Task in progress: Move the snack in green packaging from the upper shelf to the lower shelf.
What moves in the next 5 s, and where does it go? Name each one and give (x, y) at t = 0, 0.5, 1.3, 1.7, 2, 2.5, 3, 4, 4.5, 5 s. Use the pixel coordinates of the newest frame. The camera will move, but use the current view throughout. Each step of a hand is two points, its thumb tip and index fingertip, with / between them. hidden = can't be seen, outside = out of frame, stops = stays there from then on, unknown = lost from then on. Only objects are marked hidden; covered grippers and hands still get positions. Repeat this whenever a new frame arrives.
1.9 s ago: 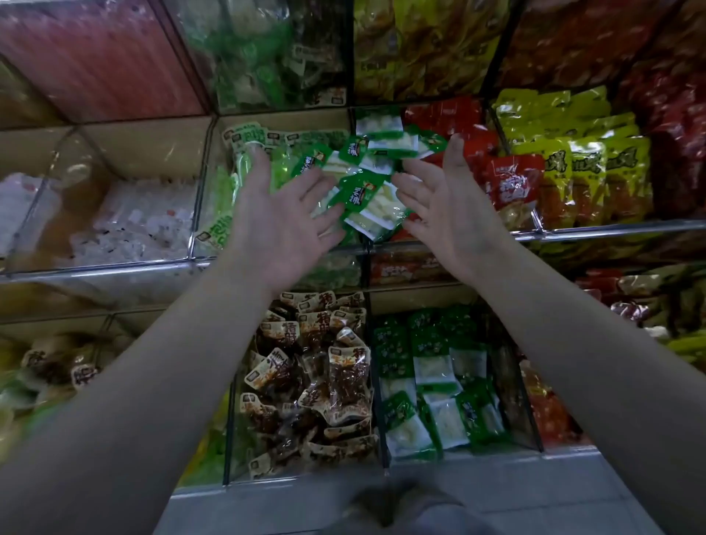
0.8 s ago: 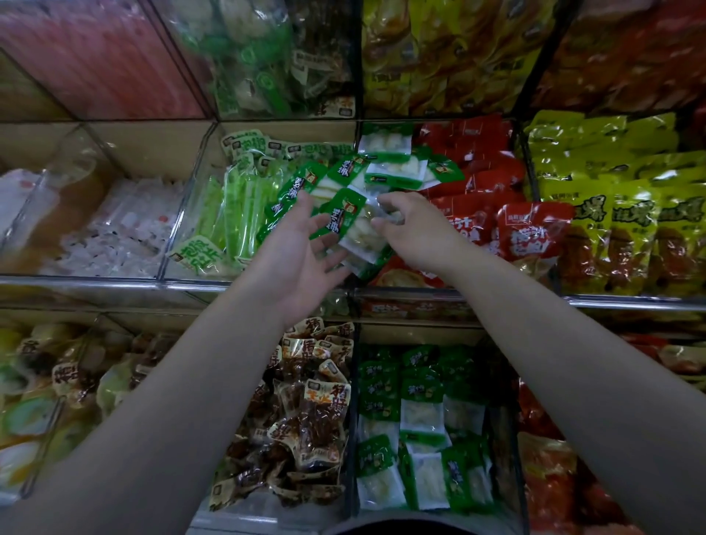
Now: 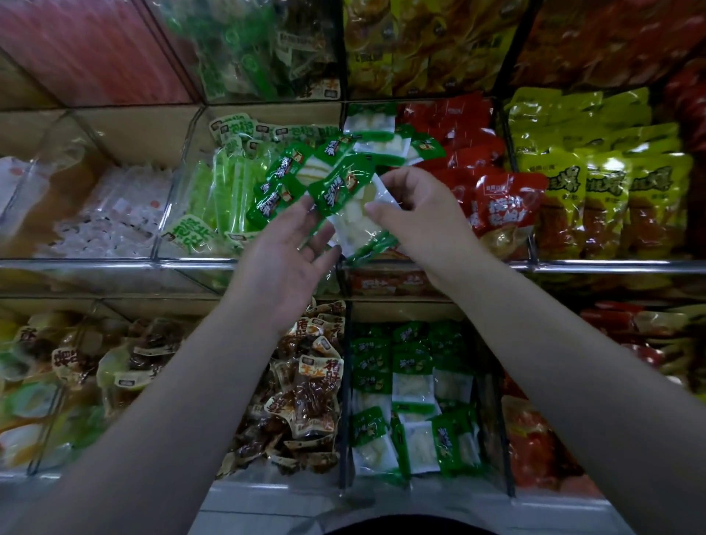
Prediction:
green and white snack packet: (355, 207) (387, 308) (420, 390) (414, 422) (409, 433) (412, 438) stops
left hand: (305, 204)/(314, 198) (346, 291)/(348, 279) (389, 373)/(399, 364) (392, 408)/(392, 398) (388, 432)/(385, 400) (380, 453)/(392, 403) (386, 393)/(390, 390) (282, 288)/(326, 285) (249, 212)/(301, 215) (284, 183)/(310, 194)
right hand: (364, 203)/(368, 188) (388, 310)/(395, 290) (432, 384)/(427, 381) (430, 420)/(428, 425) (429, 416)/(430, 398) (421, 451)/(427, 412) (428, 397)/(424, 397) (389, 301)/(355, 286) (368, 236)/(348, 219) (348, 198)/(363, 196)

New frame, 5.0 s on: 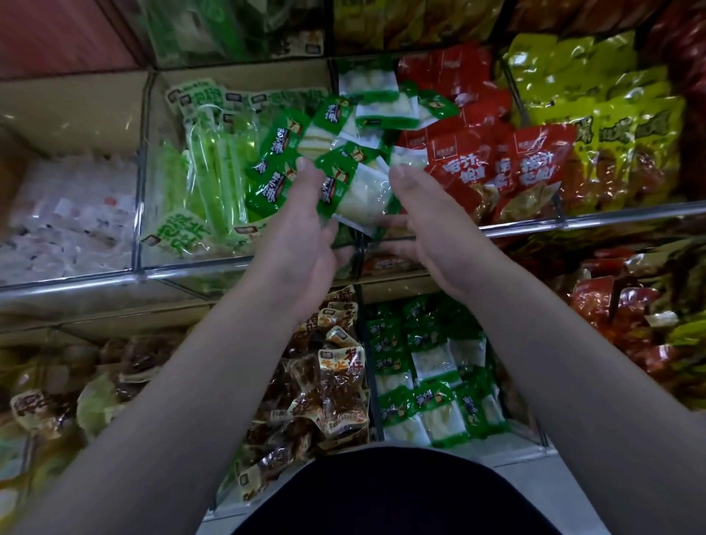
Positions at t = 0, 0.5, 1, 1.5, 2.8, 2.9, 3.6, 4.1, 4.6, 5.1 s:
green and white snack packet: (359, 190) (364, 180) (392, 230) (431, 294) (443, 407) stops
left hand: (309, 157)/(325, 169) (319, 153)/(319, 148) (357, 220)/(360, 190) (407, 287)/(410, 260) (426, 403)/(411, 382) (425, 406)/(410, 387) (409, 368)/(410, 362) (376, 327)/(391, 315) (329, 288)/(357, 273) (274, 244)/(310, 227)
right hand: (382, 169)/(384, 166) (380, 182)/(379, 162) (407, 219)/(404, 228) (446, 289)/(449, 298) (453, 406)/(463, 403) (453, 409)/(460, 402) (465, 351)/(442, 353) (469, 309)/(424, 310) (441, 281)/(388, 274) (406, 238)/(357, 230)

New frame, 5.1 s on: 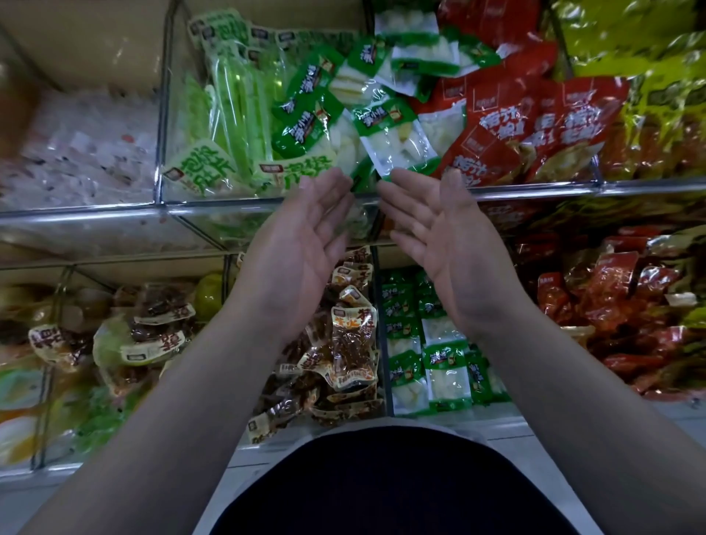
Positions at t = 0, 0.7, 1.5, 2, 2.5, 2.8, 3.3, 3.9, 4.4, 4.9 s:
green and white snack packets: (320, 135) (320, 135) (336, 136) (349, 136) (400, 122) (418, 118) (441, 213) (443, 309) (436, 352) (426, 376)
left hand: (305, 178)/(340, 168) (246, 138)/(262, 114) (284, 137)/(274, 123) (294, 132)/(287, 106) (322, 125)/(310, 95) (347, 137)/(343, 110) (401, 205)/(404, 192) (427, 311)/(443, 292) (417, 347)/(430, 335) (434, 378)/(432, 374)
right hand: (447, 177)/(389, 173) (380, 124)/(356, 130) (346, 155)/(364, 114) (373, 138)/(367, 142) (422, 130)/(413, 135) (435, 135)/(434, 137) (462, 215)/(465, 222) (461, 308)/(456, 307) (451, 341)/(450, 326) (434, 373)/(435, 363)

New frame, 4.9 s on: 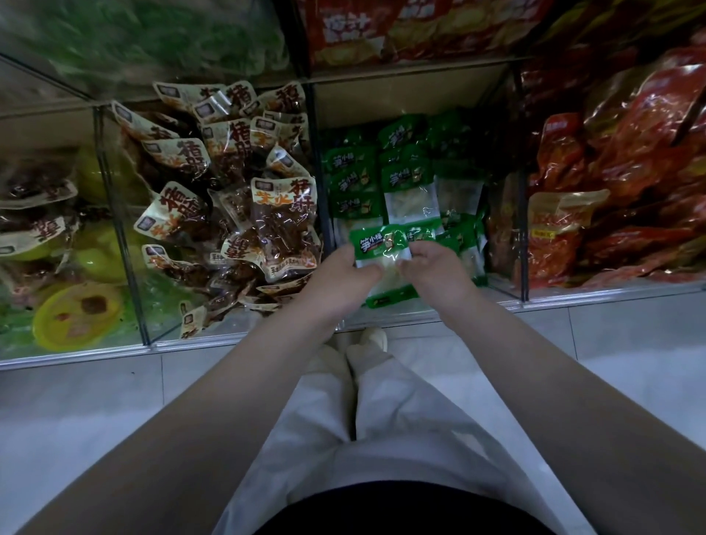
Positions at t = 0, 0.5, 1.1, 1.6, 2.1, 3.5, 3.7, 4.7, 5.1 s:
green and white snack packets: (383, 263) (366, 264) (362, 268) stops
green and white snack packet: outside outside outside outside outside outside outside (366, 63) (384, 159)
left hand: (386, 265)/(385, 260) (385, 264)/(365, 245) (331, 202)/(342, 199) (300, 121)/(321, 117) outside outside outside (316, 36)/(327, 17) (340, 138)/(355, 130)
right hand: (394, 259)/(399, 247) (396, 283)/(377, 272) (420, 194)/(387, 193) (423, 110)/(378, 109) outside outside outside (384, 13)/(385, 84) (409, 137)/(420, 172)

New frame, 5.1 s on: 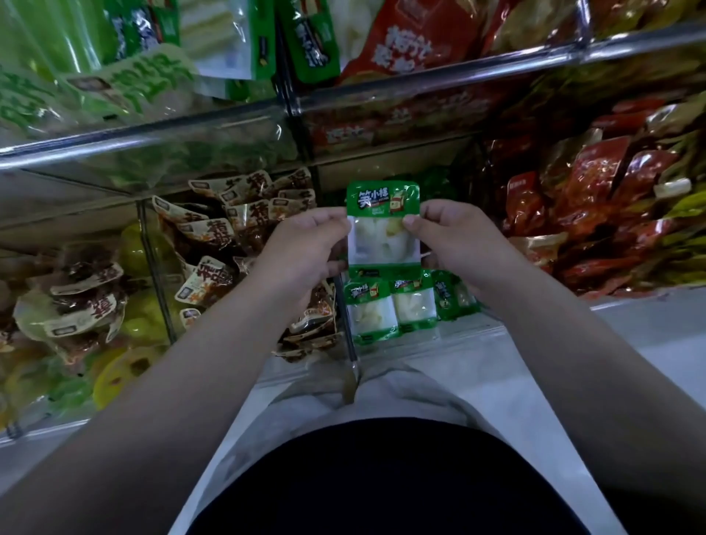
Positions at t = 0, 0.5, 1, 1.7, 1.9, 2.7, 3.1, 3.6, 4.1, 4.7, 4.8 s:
green and white snack packet: (383, 229) (386, 267) (386, 297) (375, 308) stops
green packet of bamboo shoot strips: (199, 35) (199, 35) (199, 35) (199, 35) (199, 35) (199, 35) (199, 35) (199, 35) (199, 35) (240, 48) (245, 53)
left hand: (348, 222)/(359, 214) (356, 259)/(364, 257) (373, 280)/(375, 297) (366, 275)/(357, 284) (350, 262)/(352, 267) (261, 171)/(304, 167) (176, 120)/(249, 109) (131, 52)/(213, 60) (126, 31)/(207, 35) (140, 44)/(219, 45) (140, 47)/(213, 48)
right hand: (402, 215)/(412, 236) (404, 255)/(414, 271) (398, 280)/(409, 283) (387, 296)/(395, 298) (388, 269)/(388, 266) (371, 169)/(338, 181) (321, 101)/(288, 113) outside/(253, 20) outside outside outside

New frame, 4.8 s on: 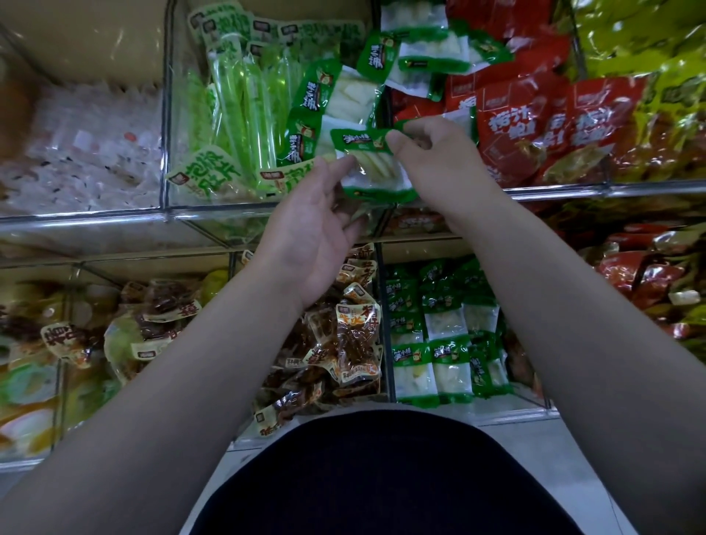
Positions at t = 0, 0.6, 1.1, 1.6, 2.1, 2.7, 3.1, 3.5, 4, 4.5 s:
green packet of bamboo shoot strips: (373, 165) (397, 201) (425, 270) (440, 321) (456, 364) (454, 371) stops
left hand: (328, 160)/(358, 161) (339, 203)/(389, 203) (387, 245)/(408, 243) (419, 294)/(428, 296) (445, 344)/(438, 346) (446, 350)/(429, 351) (432, 323)/(430, 324) (424, 291)/(425, 281) (379, 239)/(397, 223) (352, 160)/(376, 148)
right hand: (388, 126)/(401, 120) (421, 192)/(425, 183) (448, 261)/(442, 257) (466, 308)/(460, 319) (481, 351)/(472, 349) (470, 359)/(471, 351) (486, 328)/(469, 326) (502, 290)/(464, 286) (483, 232)/(427, 227) (458, 158)/(405, 156)

